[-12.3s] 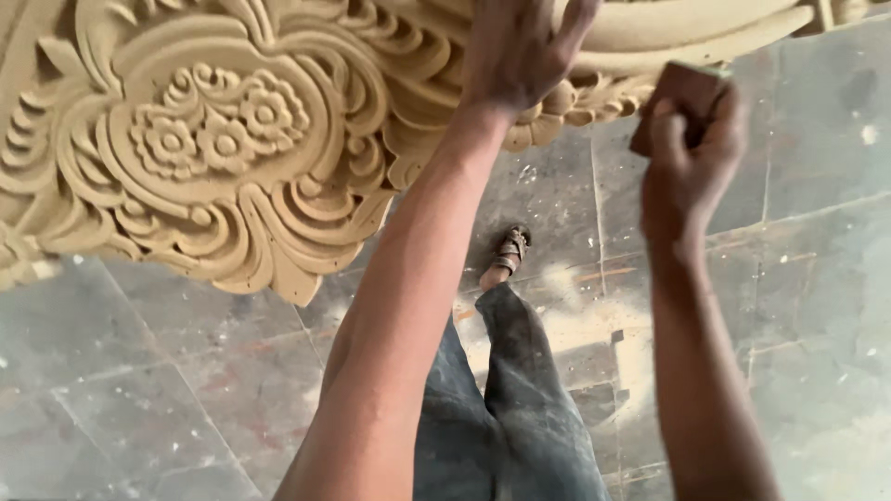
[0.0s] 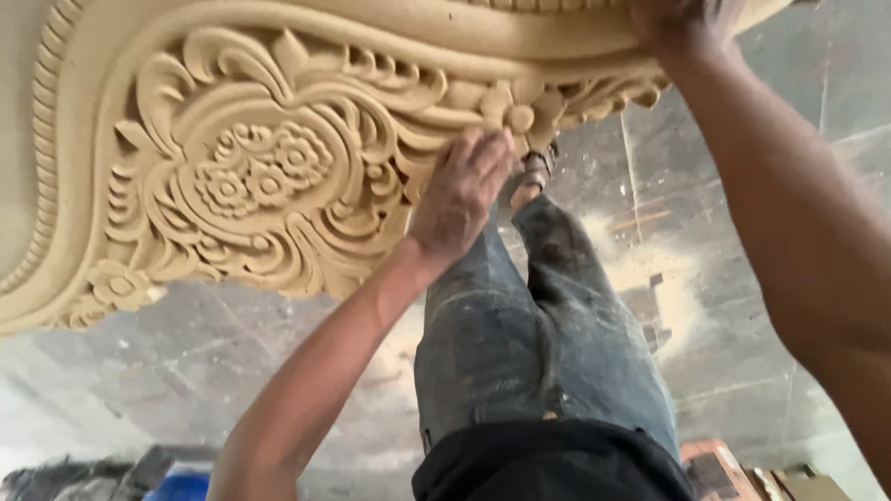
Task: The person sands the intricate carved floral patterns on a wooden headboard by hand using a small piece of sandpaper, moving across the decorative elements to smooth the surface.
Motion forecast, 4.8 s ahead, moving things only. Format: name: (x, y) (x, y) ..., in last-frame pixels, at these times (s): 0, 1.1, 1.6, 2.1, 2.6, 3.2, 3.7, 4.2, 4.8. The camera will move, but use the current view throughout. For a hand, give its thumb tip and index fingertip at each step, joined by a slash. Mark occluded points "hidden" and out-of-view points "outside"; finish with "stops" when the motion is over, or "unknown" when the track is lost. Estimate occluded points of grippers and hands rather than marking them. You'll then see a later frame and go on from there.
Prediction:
folded brown sandpaper with green backing: hidden hidden hidden (507, 116) (568, 161) (581, 154) (564, 145) (591, 123) (573, 132)
left hand: (492, 159)/(514, 138) (489, 113)/(506, 106) (493, 135)/(508, 115) (509, 132)/(518, 105) (560, 171)/(570, 149) (572, 165)/(573, 120) (475, 23)/outside (483, 34)/outside (484, 15)/outside

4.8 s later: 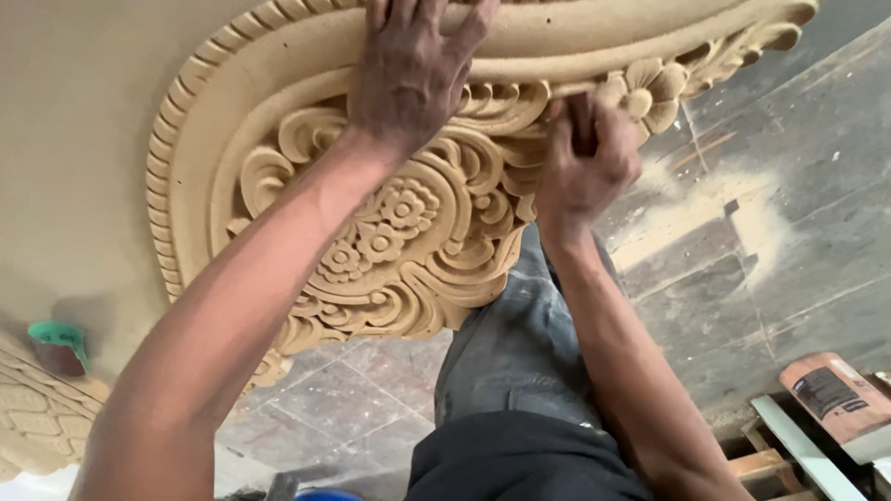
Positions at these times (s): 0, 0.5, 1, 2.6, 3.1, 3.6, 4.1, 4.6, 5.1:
folded brown sandpaper with green backing: (581, 122) (563, 138) (625, 103) (638, 96) (611, 112) (628, 88) (603, 99) (575, 159) (571, 148)
left hand: (456, 40)/outside (468, 47)/outside (470, 42)/outside (452, 30)/outside (472, 26)/outside (479, 9)/outside (530, 65)/(516, 9) (568, 145)/(551, 112) (583, 141)/(556, 115)
right hand: (563, 106)/(575, 104) (551, 131)/(559, 122) (583, 93)/(595, 84) (619, 67)/(624, 81) (600, 102)/(610, 98) (604, 96)/(630, 60) (593, 118)/(609, 71) (572, 147)/(568, 124) (595, 136)/(582, 71)

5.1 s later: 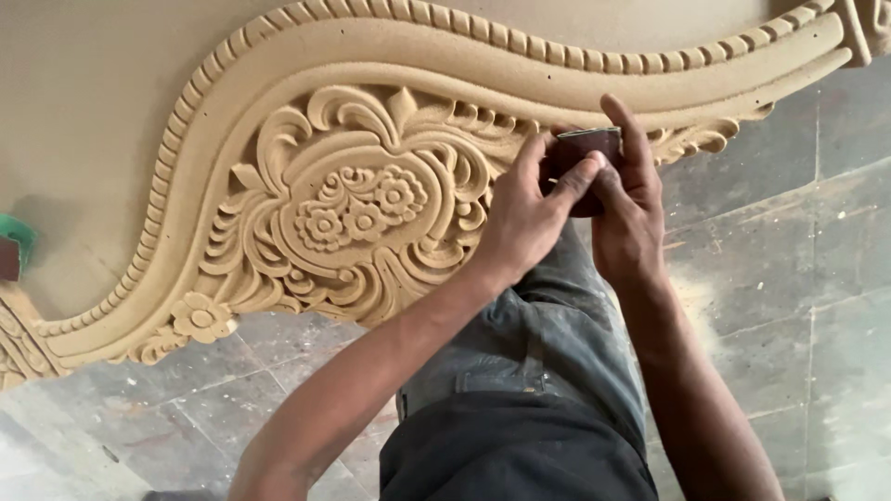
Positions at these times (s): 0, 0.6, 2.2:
folded brown sandpaper with green backing: (585, 167) (579, 151) (550, 151)
left hand: (597, 162)/(575, 140) (535, 145)/(534, 122) (533, 179)/(523, 125)
right hand: (611, 157)/(609, 103) (570, 146)/(568, 142) (549, 157)/(556, 149)

